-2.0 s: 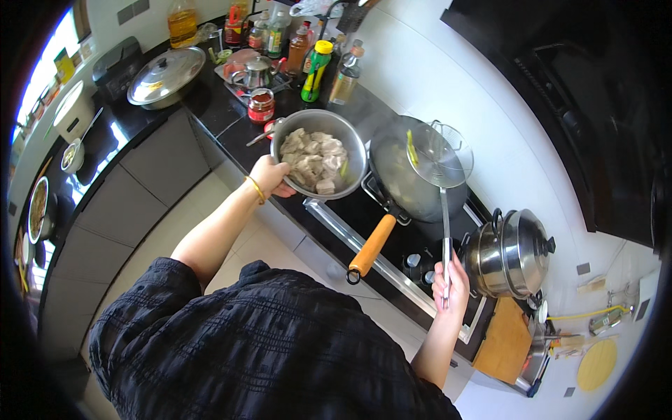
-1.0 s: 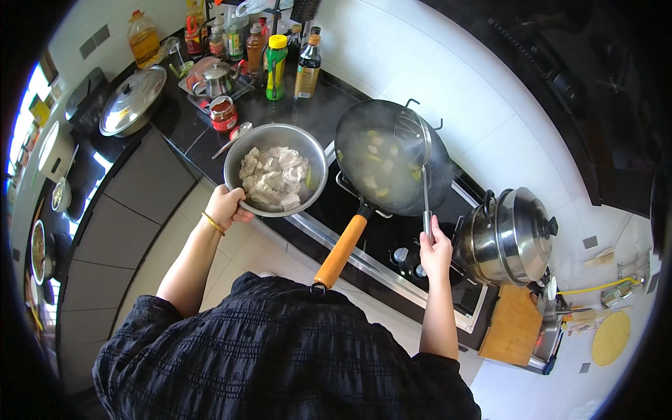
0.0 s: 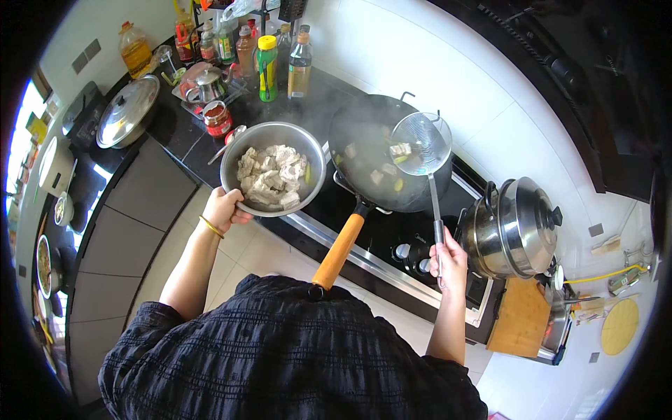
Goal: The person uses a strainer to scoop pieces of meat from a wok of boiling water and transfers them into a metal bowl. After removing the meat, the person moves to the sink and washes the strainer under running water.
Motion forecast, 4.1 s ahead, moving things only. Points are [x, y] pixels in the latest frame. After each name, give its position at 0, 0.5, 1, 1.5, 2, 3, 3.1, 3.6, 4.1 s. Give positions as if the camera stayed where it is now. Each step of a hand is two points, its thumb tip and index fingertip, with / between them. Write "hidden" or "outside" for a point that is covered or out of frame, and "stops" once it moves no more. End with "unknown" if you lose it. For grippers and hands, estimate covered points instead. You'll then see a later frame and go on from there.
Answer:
wire mesh strainer with long metal handle: [421, 144] [389, 165] [376, 160] [400, 143] [378, 154] [422, 137] [407, 141] [395, 144] [359, 138]
pale meat pieces: [388, 164] [364, 169] [351, 151] [395, 144] [359, 157] [410, 135] [402, 138] [383, 150] [345, 146]
right hand: [438, 244]/[442, 226] [438, 260]/[436, 241] [434, 246]/[421, 237] [424, 235]/[427, 217] [433, 242]/[422, 229] [444, 252]/[438, 234] [437, 251]/[431, 235] [429, 259]/[421, 241] [426, 284]/[423, 257]

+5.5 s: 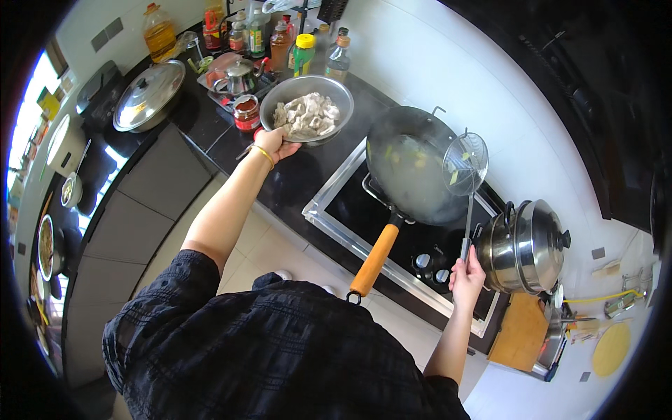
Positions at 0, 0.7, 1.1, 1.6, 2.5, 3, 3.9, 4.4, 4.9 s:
wire mesh strainer with long metal handle: [465, 164] [408, 154] [411, 163] [403, 162] [468, 160] [421, 158] [447, 154] [403, 156] [460, 159]
metal bowl of meat: [307, 109] [324, 124] stops
ginger and scallion scraps: [407, 156] [392, 151] [397, 164] [385, 160] [458, 162] [412, 160] [443, 158] [387, 154] [456, 163]
left hand: [287, 132]/[290, 133] [308, 137]/[309, 141] [307, 138]/[309, 145] [315, 174]/[316, 176] [367, 245]/[371, 250] [367, 248]/[372, 252] [369, 265]/[375, 254] stops
right hand: [459, 259]/[471, 244] [432, 249]/[430, 234] [438, 266]/[438, 249] [442, 259]/[431, 246] [462, 245]/[467, 230] [432, 243]/[432, 229] [438, 231]/[446, 219] [439, 248]/[429, 233] [455, 243]/[462, 229]

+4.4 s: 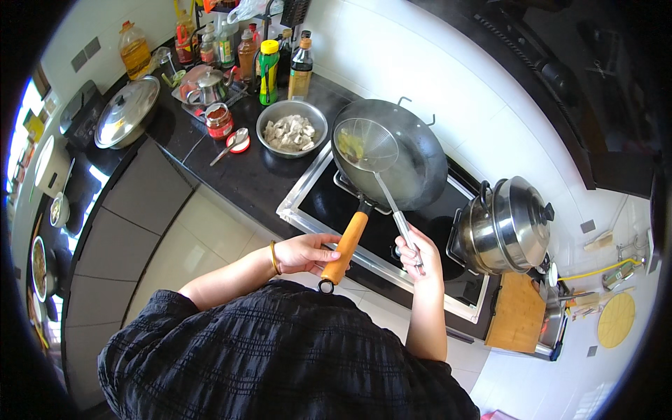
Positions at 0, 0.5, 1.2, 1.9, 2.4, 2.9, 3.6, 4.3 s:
wire mesh strainer with long metal handle: [366, 145] [426, 143] [372, 163] [417, 154] [374, 161] [430, 125] [393, 155] [407, 160]
ginger and scallion scraps: [352, 146] [423, 148] [355, 164] [414, 159] [359, 162] [415, 117] [382, 149] [398, 157]
left hand: [339, 253]/[349, 245] [337, 253]/[347, 244] [336, 254]/[346, 245] [355, 249]/[352, 247] stops
right hand: [412, 232]/[401, 218] [430, 227]/[437, 212] [429, 251]/[418, 239] [443, 238]/[447, 220] [433, 250]/[421, 237] [444, 252]/[443, 229] [415, 262]/[413, 245] [425, 263]/[421, 245]

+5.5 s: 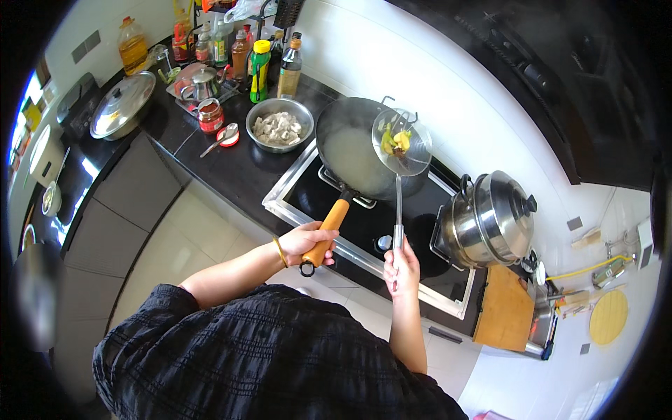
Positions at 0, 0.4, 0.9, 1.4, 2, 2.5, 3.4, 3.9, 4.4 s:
wire mesh strainer with long metal handle: [401, 142] [423, 130] [415, 154] [369, 158] [394, 131] [386, 143] [403, 135] [400, 153] [355, 161]
ginger and scallion scraps: [396, 142] [421, 128] [416, 155] [361, 161] [383, 130] [380, 146] [395, 124] [400, 157] [346, 164]
right hand: [398, 248]/[401, 231] [404, 246]/[407, 228] [406, 237]/[419, 223] [388, 240]/[393, 221] [408, 219]/[411, 203] [389, 216]/[399, 202] [403, 240]/[407, 222] [414, 236]/[423, 217] [421, 240]/[411, 225]

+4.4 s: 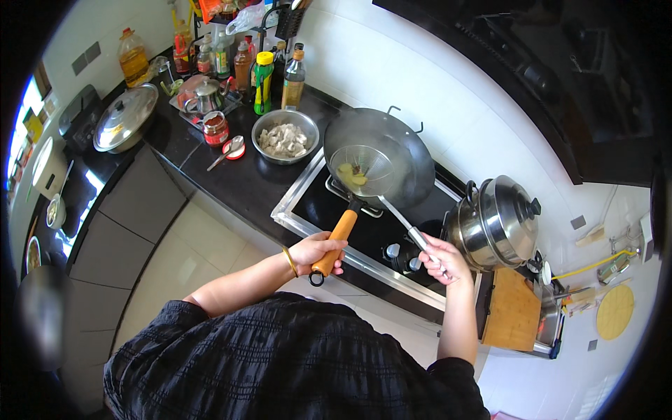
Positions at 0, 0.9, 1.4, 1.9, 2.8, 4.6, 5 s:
wire mesh strainer with long metal handle: [362, 171] [408, 159] [364, 172] [392, 152] [409, 135] [392, 183] [391, 181]
ginger and scallion scraps: [353, 174] [407, 159] [352, 174] [387, 145] [416, 142] [378, 181] [379, 178]
right hand: [429, 247]/[419, 232] [438, 248]/[444, 226] [437, 242]/[426, 228] [409, 256]/[412, 236] [413, 260]/[420, 239] [399, 279]/[401, 263] [395, 284]/[399, 266]

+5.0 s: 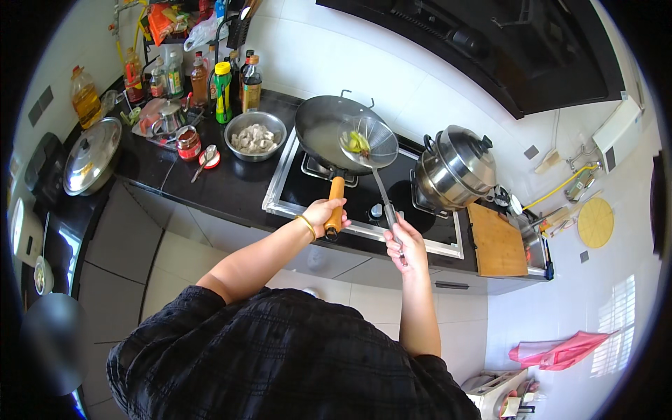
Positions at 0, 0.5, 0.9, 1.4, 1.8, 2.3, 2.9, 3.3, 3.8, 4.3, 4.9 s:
wire mesh strainer with long metal handle: [369, 143] [368, 147] [372, 144] [370, 138] [370, 147] [405, 163] [512, 341] outside outside outside outside
ginger and scallion scraps: [358, 143] [358, 148] [361, 145] [360, 139] [358, 148] [388, 159] [500, 326] outside outside outside outside
left hand: [345, 198]/[343, 205] [345, 198]/[344, 204] [331, 193]/[342, 205] [330, 210]/[339, 208] [329, 209]/[340, 210] [325, 230]/[343, 239] [454, 370]/[454, 378] outside [458, 419]/outside [463, 419]/outside outside
right hand: [397, 224]/[394, 210] [394, 230]/[391, 216] [393, 226]/[391, 211] [388, 222]/[385, 209] [392, 223]/[388, 211] [416, 242]/[411, 231] [470, 409]/[470, 394] outside outside outside outside

